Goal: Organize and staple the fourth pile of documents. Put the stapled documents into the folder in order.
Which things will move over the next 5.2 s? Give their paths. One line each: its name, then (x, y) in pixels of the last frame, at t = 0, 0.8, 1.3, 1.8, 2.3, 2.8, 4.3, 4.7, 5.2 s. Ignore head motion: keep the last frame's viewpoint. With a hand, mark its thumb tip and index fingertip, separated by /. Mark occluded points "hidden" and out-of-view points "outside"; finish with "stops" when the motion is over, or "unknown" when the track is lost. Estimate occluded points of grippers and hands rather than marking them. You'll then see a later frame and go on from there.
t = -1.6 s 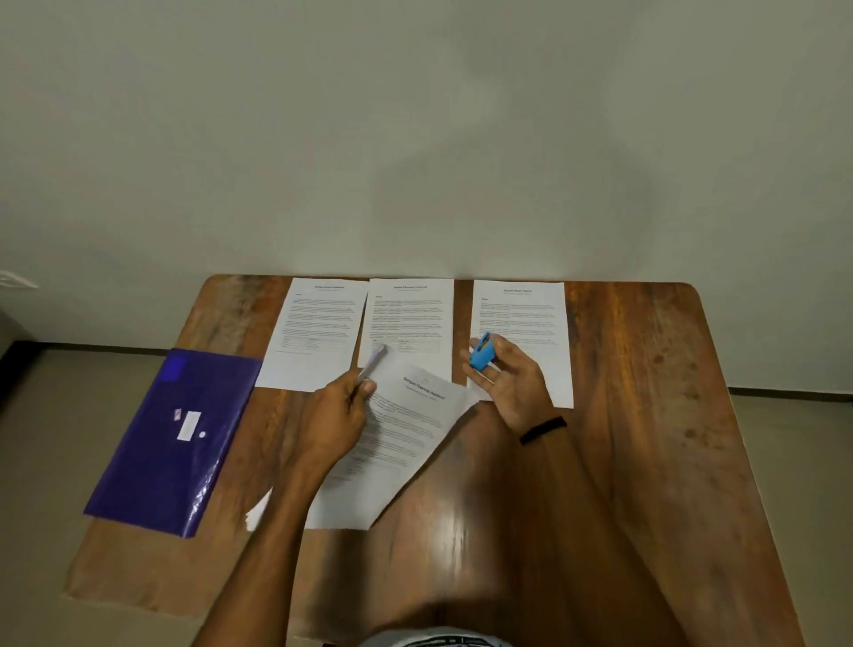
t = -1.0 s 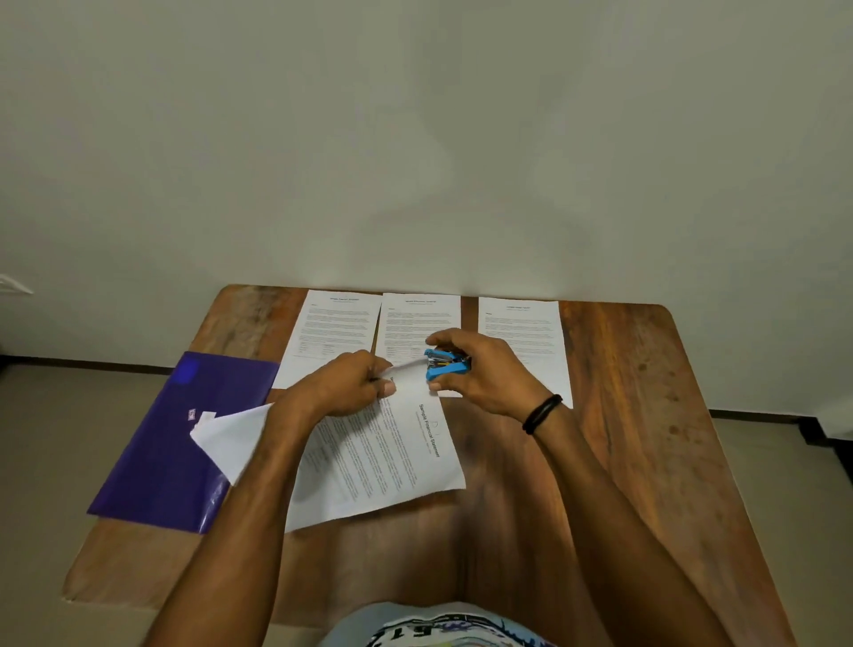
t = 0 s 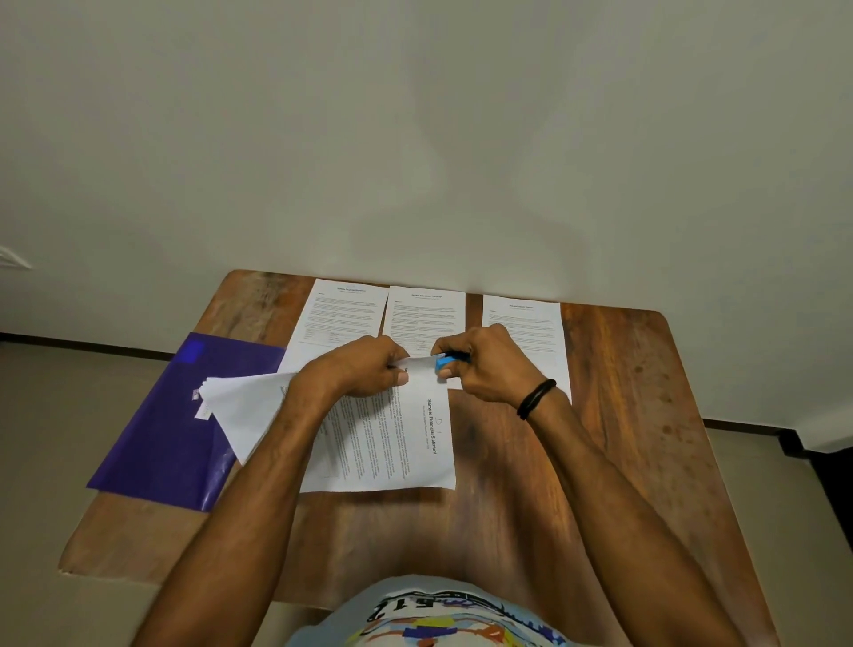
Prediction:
small blue stapler: (448, 360) (488, 462) (489, 475) hidden hidden hidden (610, 387) stops
stack of printed white pages: (360, 430) (368, 440) (413, 455) (474, 407) (621, 368) stops
purple plastic envelope folder: (188, 419) (188, 419) (188, 419) (188, 419) (188, 419) (188, 419) (188, 419) (188, 419) (195, 435)
left hand: (408, 376)/(408, 370) (361, 374)/(359, 384) (384, 387)/(386, 388) (445, 350)/(439, 350) (606, 373)/(591, 357) (570, 394)/(560, 382) (347, 448)/(349, 443) (239, 460)/(196, 448) (215, 481)/(211, 474)
right hand: (440, 367)/(435, 352) (477, 462)/(493, 470) (477, 475)/(506, 466) (530, 455)/(530, 447) (666, 414)/(672, 415) (667, 404)/(687, 401) (445, 450)/(443, 451) (355, 464)/(351, 466) (291, 460)/(292, 463)

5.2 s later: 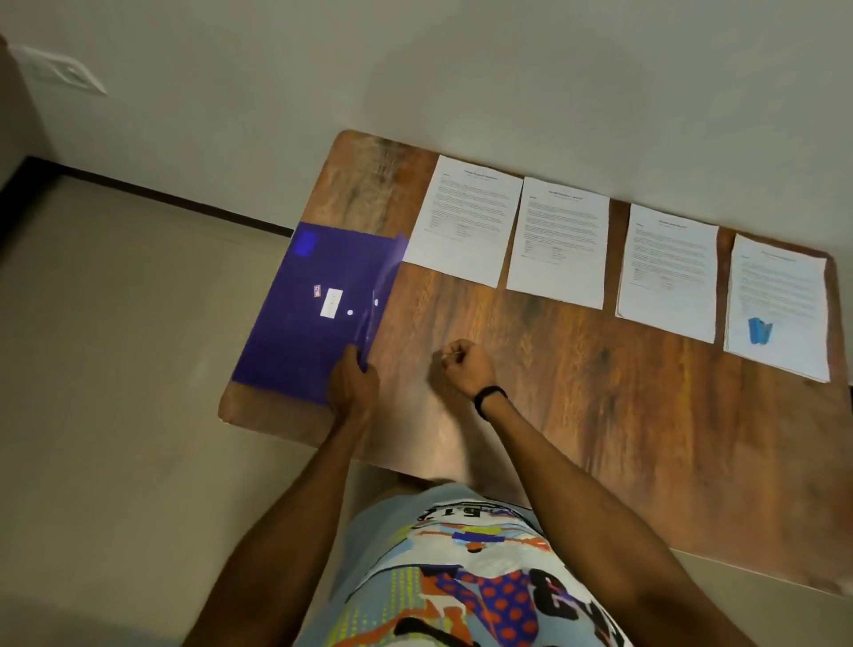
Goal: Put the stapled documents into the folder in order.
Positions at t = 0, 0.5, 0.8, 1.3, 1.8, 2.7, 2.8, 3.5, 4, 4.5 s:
purple plastic envelope folder: (323, 313) (406, 356) (459, 370) (546, 411) (564, 417) (573, 412) stops
left hand: (368, 366)/(362, 359) (467, 379)/(449, 374) (511, 395)/(491, 350) (600, 423)/(592, 386) (608, 460)/(611, 401) (607, 478)/(607, 402) (608, 478)/(609, 402) (603, 474)/(617, 401) (620, 417)/(610, 404) (637, 418)/(620, 398)
right hand: (445, 358)/(444, 362) (469, 354)/(466, 340) (532, 396)/(526, 376) (634, 431)/(654, 423) (644, 438)/(643, 419) (635, 515)/(627, 474) (622, 539)/(621, 485) (631, 488)/(646, 447) (747, 359)/(740, 364) (755, 335)/(765, 334)

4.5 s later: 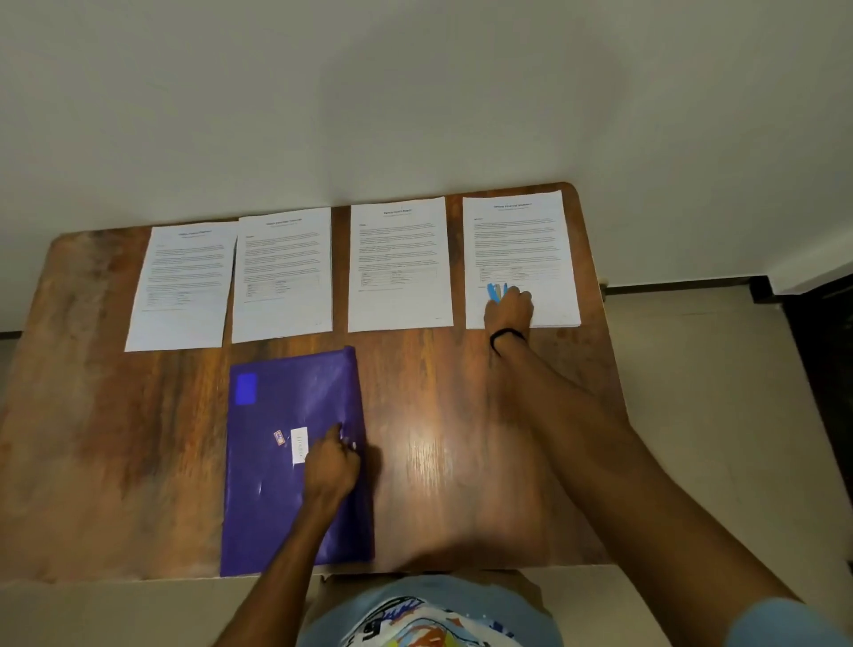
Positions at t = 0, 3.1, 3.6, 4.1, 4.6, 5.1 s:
small blue stapler: (497, 293) hidden hidden hidden (399, 295) (399, 295)
stack of printed white pages: (520, 259) (465, 331) (383, 357) (342, 354) (321, 406) (332, 404)
left hand: (348, 446)/(338, 427) (323, 416)/(344, 399) (323, 382)/(349, 378) (277, 432)/(293, 394) (264, 409)/(265, 389) (274, 425)/(263, 395)
right hand: (492, 301)/(508, 295) (503, 406)/(510, 388) (416, 419)/(422, 393) (355, 405)/(358, 386) (327, 430)/(336, 418) (321, 427)/(330, 404)

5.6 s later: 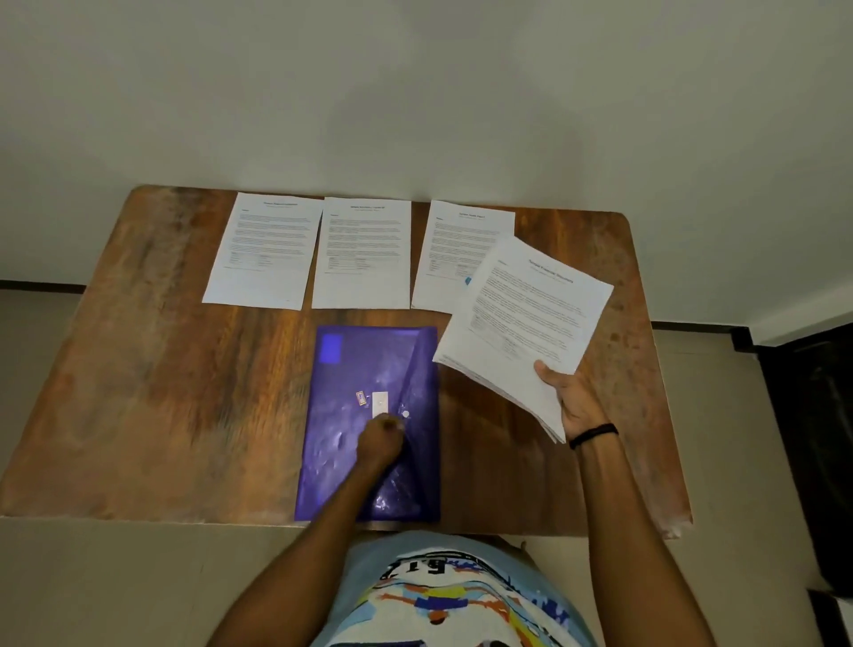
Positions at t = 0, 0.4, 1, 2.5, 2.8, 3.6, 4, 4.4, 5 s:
stack of printed white pages: (524, 334) (473, 356) (490, 391) (453, 383) (449, 390) (432, 379) (410, 381) (388, 377) (356, 391)
purple plastic envelope folder: (372, 418) (388, 410) (360, 403) (351, 400) (347, 400) (353, 406) (376, 396) (394, 401) (384, 398)
left hand: (401, 429)/(404, 434) (469, 433)/(415, 405) (451, 456)/(427, 417) (397, 416)/(381, 397) (392, 424)/(373, 385) (391, 415)/(382, 389) (407, 408)/(398, 379) (411, 411)/(411, 377) (401, 417)/(414, 382)
right hand: (529, 366)/(530, 344) (491, 383)/(490, 368) (518, 397)/(518, 384) (484, 400)/(482, 391) (479, 398)/(480, 388) (459, 389)/(453, 386) (430, 400)/(432, 389) (406, 405)/(410, 400) (433, 395)/(441, 404)

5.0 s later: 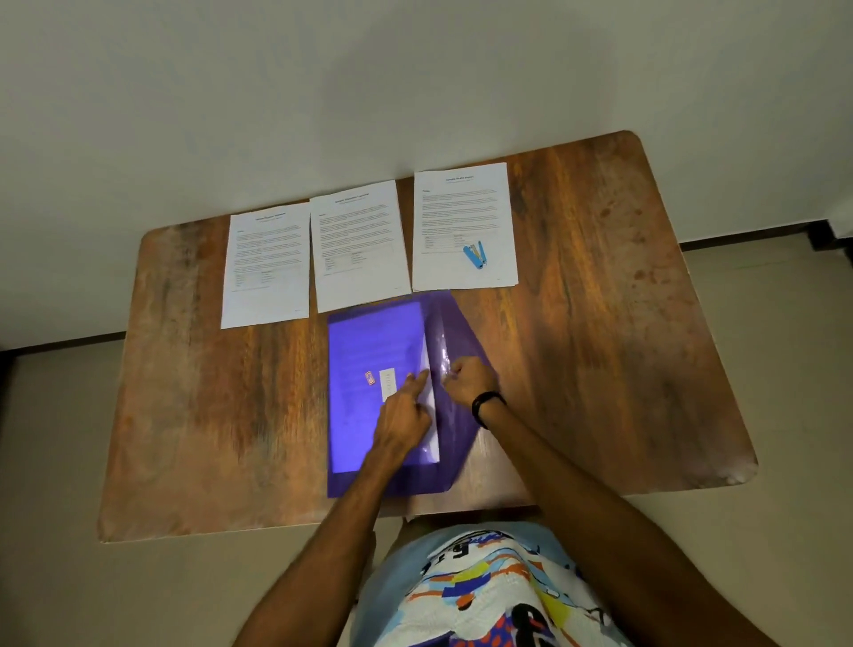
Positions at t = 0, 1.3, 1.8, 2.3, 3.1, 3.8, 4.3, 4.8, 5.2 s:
stack of printed white pages: (464, 225) (463, 227) (460, 227) (458, 228) (493, 308) (506, 351) (485, 354) (462, 347) (450, 345)
purple plastic envelope folder: (396, 391) (380, 393) (380, 393) (380, 393) (381, 394) (381, 394) (369, 393) (375, 390) (367, 386)
left hand: (415, 407)/(423, 369) (424, 411)/(423, 376) (427, 414)/(435, 376) (430, 407)/(436, 373) (429, 411)/(447, 367) (446, 388)/(436, 359) (406, 409)/(400, 370) (401, 404)/(398, 361) (367, 408)/(370, 369)
right hand: (444, 378)/(452, 387) (412, 263)/(435, 250) unknown

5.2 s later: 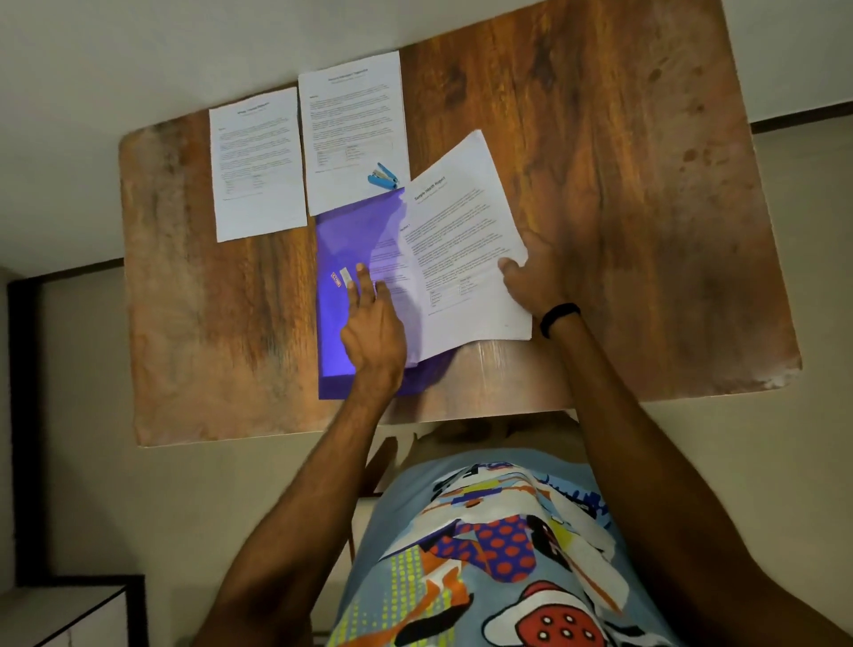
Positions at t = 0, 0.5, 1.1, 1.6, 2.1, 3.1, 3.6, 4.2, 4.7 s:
small blue stapler: (382, 176) (382, 176) (382, 176) (382, 176) (382, 176) (382, 176) (378, 178) (268, 199) (270, 200)
stack of printed white pages: (460, 249) (433, 264) (410, 285) (388, 292) (378, 296) (386, 304) (395, 311) stops
purple plastic envelope folder: (371, 296) (376, 300) (393, 307) (396, 303) (389, 307) (391, 316) (399, 317) stops
left hand: (371, 318)/(371, 277) (377, 319)/(366, 280) (394, 318)/(386, 279) (404, 318)/(397, 279) (412, 325)/(414, 290) (424, 328)/(401, 306) (315, 264)/(321, 273) (220, 202)/(215, 197) (320, 184)/(310, 172)
right hand: (505, 258)/(501, 240) (474, 281)/(474, 265) (426, 290)/(437, 289) (412, 293)/(424, 303) (425, 302)/(435, 281) (447, 262)/(443, 264) (381, 190)/(392, 173) (264, 207)/(280, 191) (374, 167)/(419, 167)

